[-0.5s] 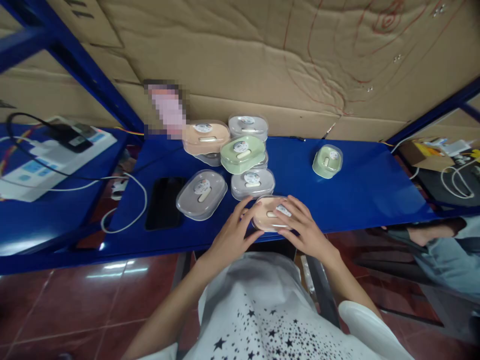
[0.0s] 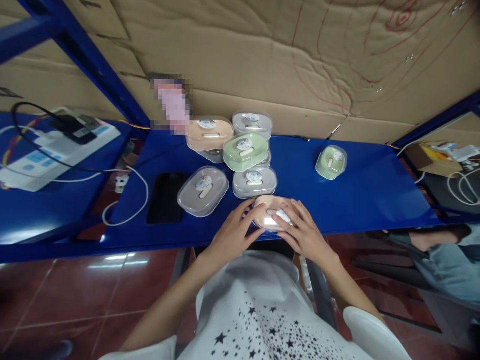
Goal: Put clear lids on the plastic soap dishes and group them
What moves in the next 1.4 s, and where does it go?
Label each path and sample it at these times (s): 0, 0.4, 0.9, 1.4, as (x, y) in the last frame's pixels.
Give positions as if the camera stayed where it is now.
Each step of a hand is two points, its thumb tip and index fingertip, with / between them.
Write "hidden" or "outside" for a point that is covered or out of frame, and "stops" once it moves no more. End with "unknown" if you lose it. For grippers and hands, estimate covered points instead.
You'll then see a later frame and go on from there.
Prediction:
peach soap dish with clear lid: (272, 213) (270, 212) (271, 215) (288, 200)
right hand: (281, 232)/(275, 216) (277, 230)/(270, 213) (278, 236)/(272, 219) (296, 217)/(292, 197)

